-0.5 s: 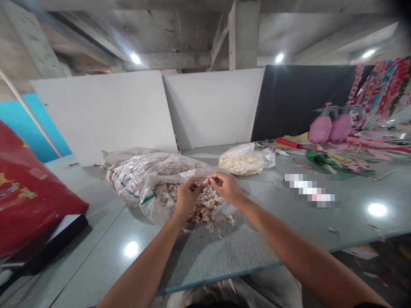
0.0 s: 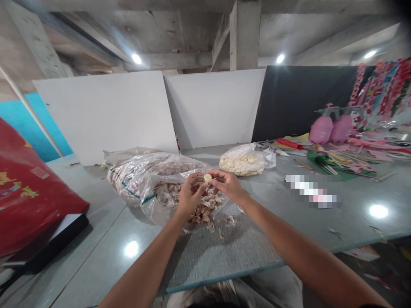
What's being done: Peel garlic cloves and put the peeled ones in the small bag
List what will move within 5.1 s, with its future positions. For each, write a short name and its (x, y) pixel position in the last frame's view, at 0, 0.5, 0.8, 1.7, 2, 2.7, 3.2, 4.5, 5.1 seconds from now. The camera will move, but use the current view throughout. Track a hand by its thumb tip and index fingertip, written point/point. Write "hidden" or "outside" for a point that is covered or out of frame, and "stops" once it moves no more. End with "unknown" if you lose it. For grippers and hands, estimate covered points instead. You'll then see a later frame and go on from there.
garlic clove with pinkish skin: hidden hidden hidden hidden hidden hidden (198, 197) (208, 184) (206, 182)
left hand: (207, 184)/(205, 176) (208, 185)/(204, 180) (208, 185)/(204, 181) (208, 185)/(202, 182) (207, 185)/(205, 181) (202, 192)/(204, 191) (204, 199)/(209, 198) (211, 188)/(207, 187) (208, 183)/(205, 183)
right hand: (211, 181)/(206, 174) (211, 183)/(206, 181) (213, 182)/(208, 181) (212, 183)/(208, 183) (215, 178)/(213, 180) (252, 157)/(251, 151) (240, 161)/(235, 159) (212, 189)/(209, 187) (211, 184)/(207, 183)

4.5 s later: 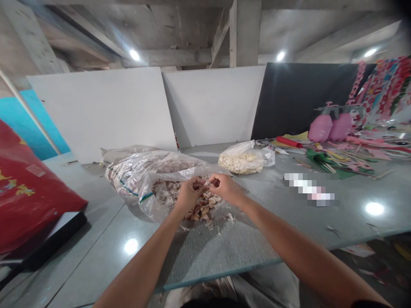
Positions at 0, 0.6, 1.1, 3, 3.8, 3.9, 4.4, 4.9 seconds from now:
smartphone with lit screen: (310, 189) (310, 189) (310, 189) hidden (300, 180) (300, 180) (299, 180) (303, 184)

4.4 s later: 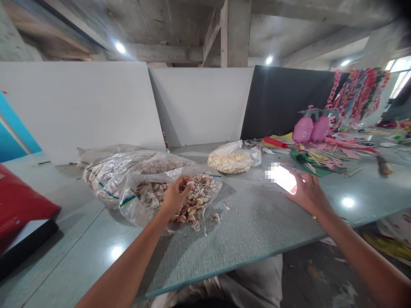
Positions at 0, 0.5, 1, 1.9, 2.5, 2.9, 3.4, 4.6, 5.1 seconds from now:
smartphone with lit screen: (283, 179) (287, 182) (294, 189) stops
right hand: (290, 189)/(291, 172) (288, 191)/(293, 176) (294, 186)/(292, 184) (197, 181)/(196, 178) (193, 184)/(196, 182) (193, 186)/(196, 184) (194, 182)/(195, 184) (196, 184)/(191, 183) (199, 180)/(197, 182)

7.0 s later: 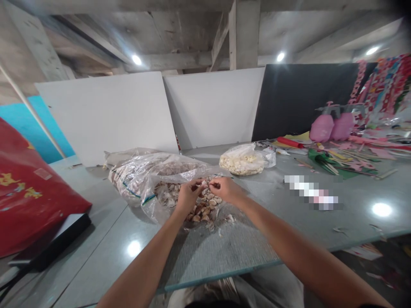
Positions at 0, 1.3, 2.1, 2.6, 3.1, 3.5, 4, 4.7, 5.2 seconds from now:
right hand: (212, 186)/(212, 192) (211, 185)/(211, 186) (211, 181)/(208, 184) (209, 184)/(207, 188) (211, 187)/(209, 190) (211, 182)/(208, 182) (209, 183)/(209, 184) (209, 184)/(211, 187) (213, 180)/(210, 179)

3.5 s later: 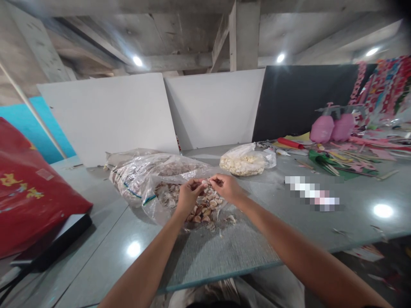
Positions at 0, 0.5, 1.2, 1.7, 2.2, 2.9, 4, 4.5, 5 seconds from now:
right hand: (212, 183)/(208, 183) (210, 184)/(210, 185) (210, 184)/(211, 187) (213, 180)/(210, 180) (211, 182)/(208, 180) (209, 184)/(207, 188) (208, 185)/(205, 187) (210, 189)/(208, 191) (210, 192)/(208, 191)

